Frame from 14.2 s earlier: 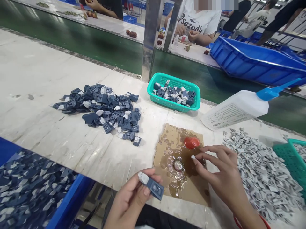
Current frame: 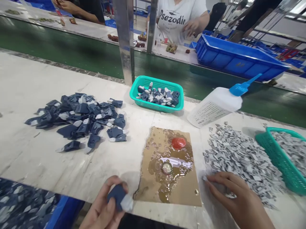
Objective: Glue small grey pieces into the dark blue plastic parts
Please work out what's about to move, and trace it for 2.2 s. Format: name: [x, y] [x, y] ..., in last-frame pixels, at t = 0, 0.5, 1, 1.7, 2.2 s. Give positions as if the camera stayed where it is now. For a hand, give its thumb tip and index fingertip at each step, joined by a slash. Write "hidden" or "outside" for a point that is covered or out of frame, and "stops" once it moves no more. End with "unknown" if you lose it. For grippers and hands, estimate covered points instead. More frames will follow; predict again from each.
dark blue plastic part with grey tip: hidden [109, 203] [116, 200] [127, 196] [139, 198]
small grey piece: [205, 178] [181, 164] [179, 160] [179, 159] [155, 198]
right hand: [212, 185]/[211, 180] [188, 169]/[187, 166] [182, 160]/[182, 160] [184, 162]/[184, 161] [162, 199]/[158, 195]

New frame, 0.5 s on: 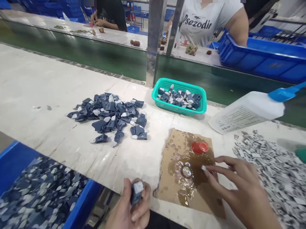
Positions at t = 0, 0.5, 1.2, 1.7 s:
dark blue plastic part with grey tip: [137, 192] [144, 191] [155, 189] [166, 192]
small grey piece: [203, 168] [200, 163] [201, 162] [180, 196]
right hand: [211, 174]/[210, 171] [204, 164]/[203, 164] [208, 166]/[207, 165] [187, 199]/[184, 194]

